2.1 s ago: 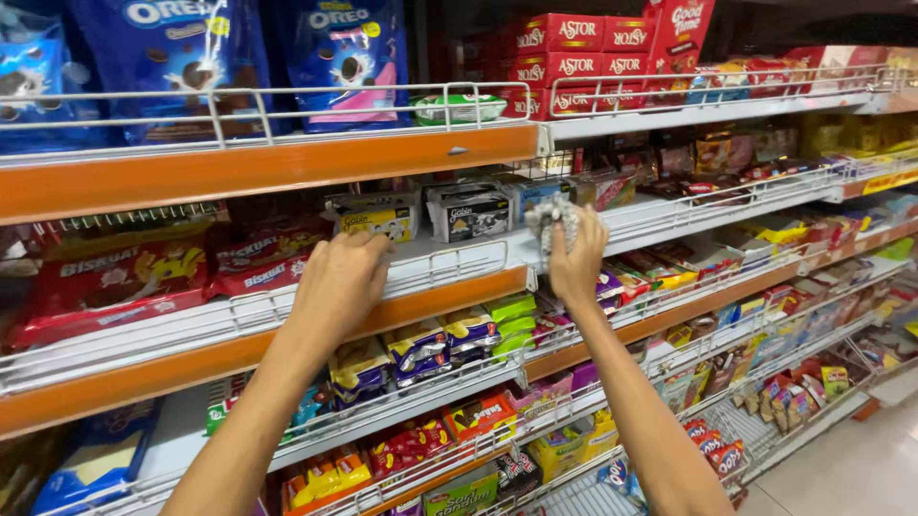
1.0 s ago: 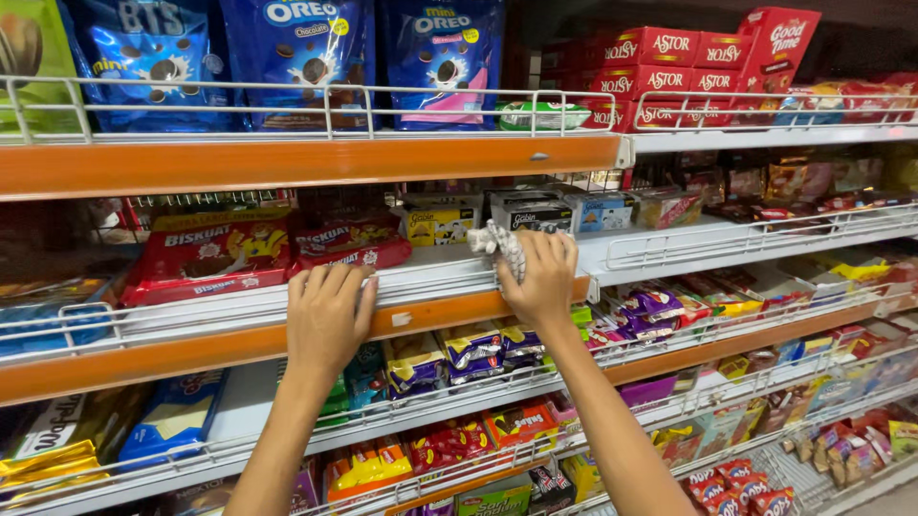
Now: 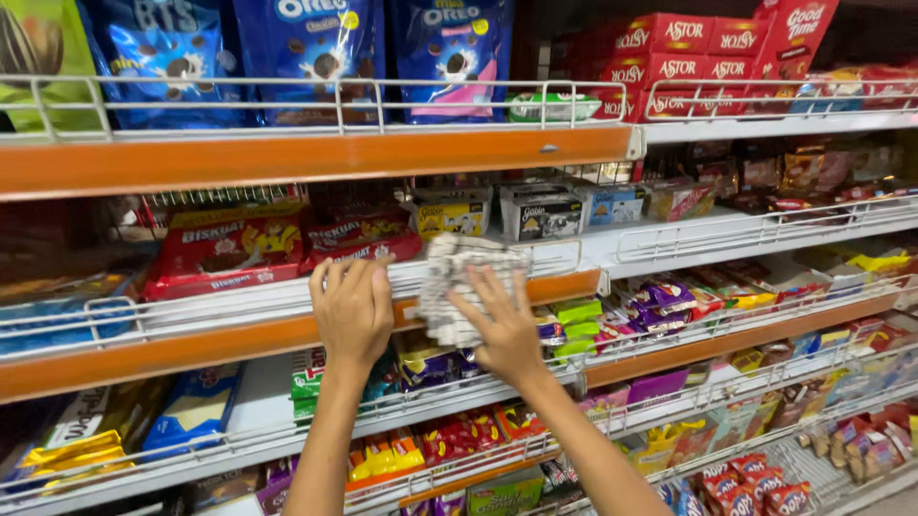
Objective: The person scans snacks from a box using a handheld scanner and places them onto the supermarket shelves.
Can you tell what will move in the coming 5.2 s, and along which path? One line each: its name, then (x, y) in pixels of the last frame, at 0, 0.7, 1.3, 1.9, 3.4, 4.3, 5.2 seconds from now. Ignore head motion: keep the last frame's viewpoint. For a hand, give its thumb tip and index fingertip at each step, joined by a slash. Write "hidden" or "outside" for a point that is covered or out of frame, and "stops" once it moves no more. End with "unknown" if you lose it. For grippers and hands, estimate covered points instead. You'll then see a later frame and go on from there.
white checkered cloth: (466, 287) (351, 464) (226, 499) (486, 492) hidden hidden hidden
left hand: (378, 267)/(387, 259) (349, 467)/(344, 436) outside/(184, 487) outside/(470, 481) outside outside outside
right hand: (483, 323)/(453, 290) (391, 506)/(400, 433) (288, 496)/(314, 444) outside/(533, 501) outside outside outside

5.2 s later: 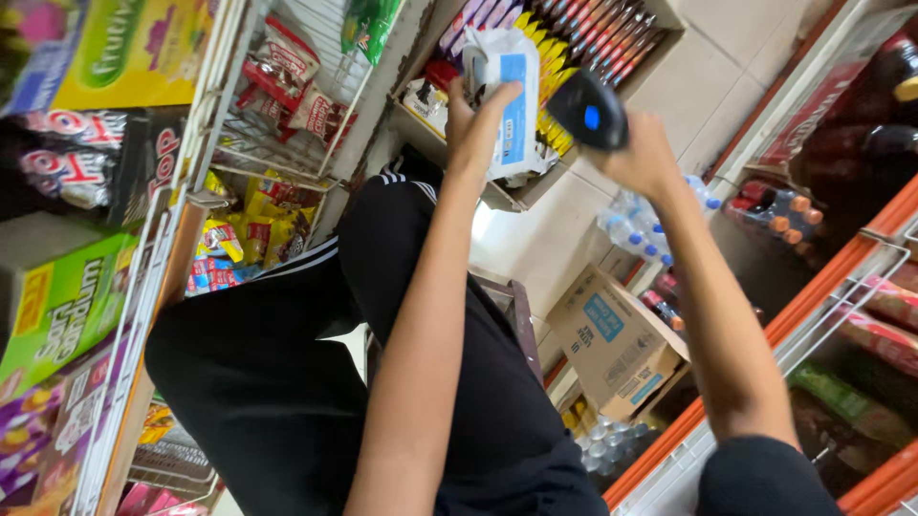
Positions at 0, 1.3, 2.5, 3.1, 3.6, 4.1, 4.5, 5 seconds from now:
black handheld barcode scanner: (587, 110) (424, 73) hidden hidden outside (458, 213) (529, 175) (469, 149)
blue and white biscuit pack: (503, 100) (230, 157) hidden hidden hidden hidden hidden hidden
left hand: (513, 87)/(482, 71) (239, 301)/(129, 207) unknown
right hand: (589, 150)/(590, 126) (285, 277)/(327, 226) unknown

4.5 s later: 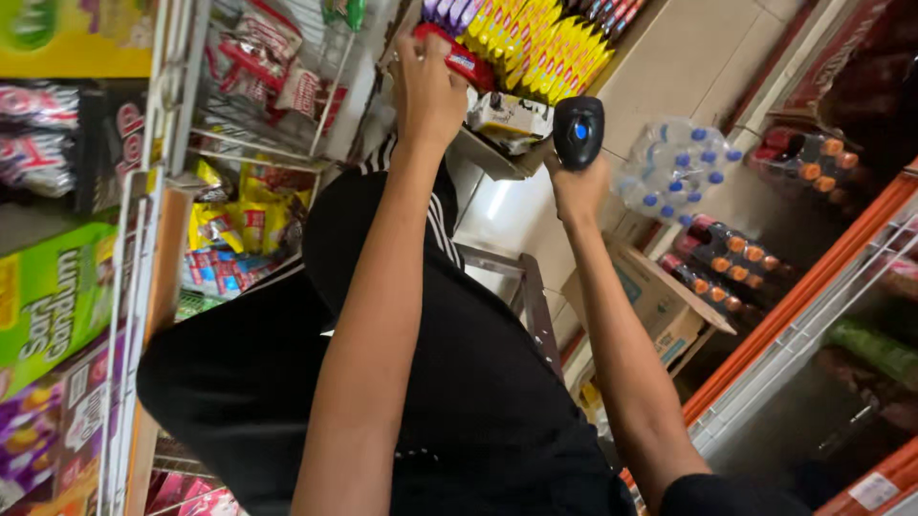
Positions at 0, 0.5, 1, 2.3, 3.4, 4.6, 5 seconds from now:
black handheld barcode scanner: (578, 132) (506, 101) (550, 98) (310, 464) hidden hidden (14, 337)
yellow and white biscuit pack: (512, 116) (511, 106) (509, 96) (193, 383) hidden hidden hidden
left hand: (453, 75)/(444, 48) (475, 75)/(462, 56) (486, 124)/(458, 86) (114, 366)/(175, 311) unknown
right hand: (547, 156)/(562, 150) (520, 116)/(515, 84) (525, 123)/(547, 96) (347, 477)/(320, 460) unknown

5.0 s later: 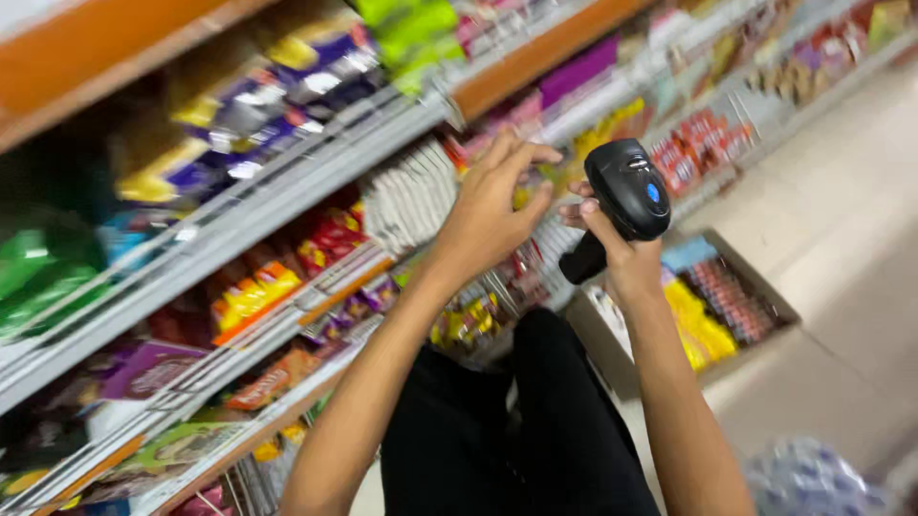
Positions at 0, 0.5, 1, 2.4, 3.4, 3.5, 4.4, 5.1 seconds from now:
black handheld barcode scanner: (627, 189) (733, 316) (675, 254) (715, 243) (622, 336) (619, 337) (586, 289) outside
yellow and white biscuit pack: (596, 291) (596, 291) (633, 263) (660, 269) (563, 289) (561, 289) (534, 277) outside
left hand: (545, 184)/(552, 153) (679, 252)/(682, 241) (648, 227)/(646, 222) (654, 252)/(651, 260) (564, 283)/(562, 265) (562, 287)/(558, 267) (534, 316)/(502, 271) outside
right hand: (589, 208)/(595, 179) (701, 320)/(710, 319) (675, 270)/(683, 259) (690, 261)/(698, 257) (632, 354)/(631, 332) (627, 354)/(630, 333) (552, 313)/(553, 276) (537, 11)/outside

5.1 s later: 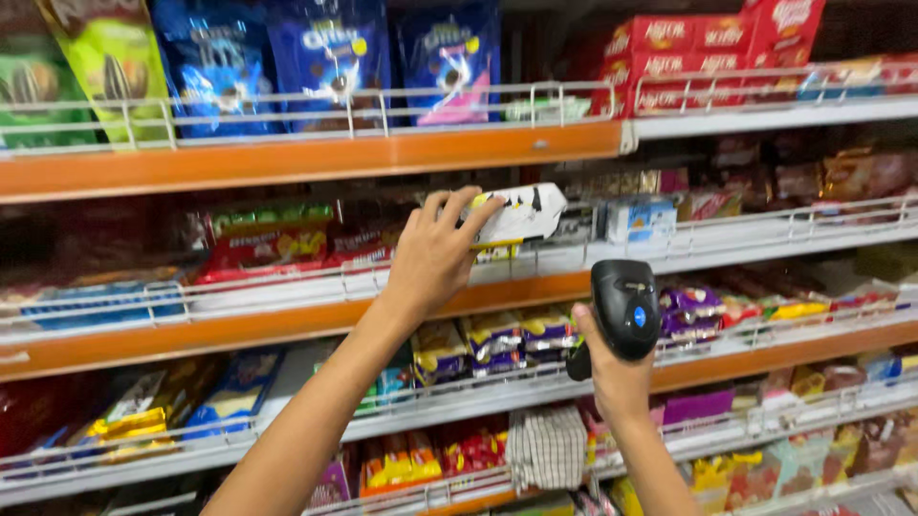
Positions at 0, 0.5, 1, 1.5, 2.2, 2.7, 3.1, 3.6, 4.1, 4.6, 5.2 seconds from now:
black handheld barcode scanner: (625, 307) (621, 299) (614, 303) (652, 407) outside outside outside outside outside outside outside
yellow and white biscuit pack: (514, 215) (492, 213) (496, 249) (458, 266) stops
left hand: (469, 254)/(496, 199) (476, 239)/(483, 199) (480, 259)/(483, 235) (568, 308)/(570, 289) outside outside outside outside outside outside outside
right hand: (579, 317)/(595, 301) (580, 309)/(593, 298) (577, 312)/(584, 304) (615, 413)/(624, 397) outside outside outside outside outside outside outside

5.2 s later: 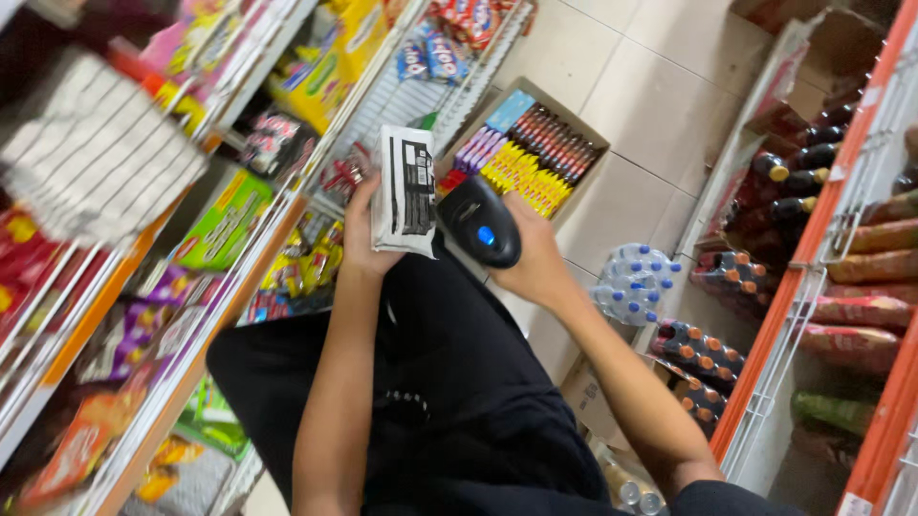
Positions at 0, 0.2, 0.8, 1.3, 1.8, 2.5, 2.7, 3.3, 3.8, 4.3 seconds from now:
black handheld barcode scanner: (479, 222) (459, 236) (434, 307) (421, 250) (430, 198) (341, 6) outside hidden hidden outside
black and white biscuit pack: (406, 191) (354, 234) (334, 289) (324, 277) (300, 263) outside hidden hidden hidden hidden
left hand: (374, 174)/(407, 166) (321, 203)/(359, 192) (304, 254)/(343, 236) (331, 241)/(269, 218) (306, 271)/(245, 232) (121, 238)/outside unknown
right hand: (484, 249)/(491, 218) (460, 267)/(470, 234) (454, 328)/(439, 299) (391, 306)/(411, 266) (395, 248)/(402, 213) (260, 94)/(275, 1) outside unknown

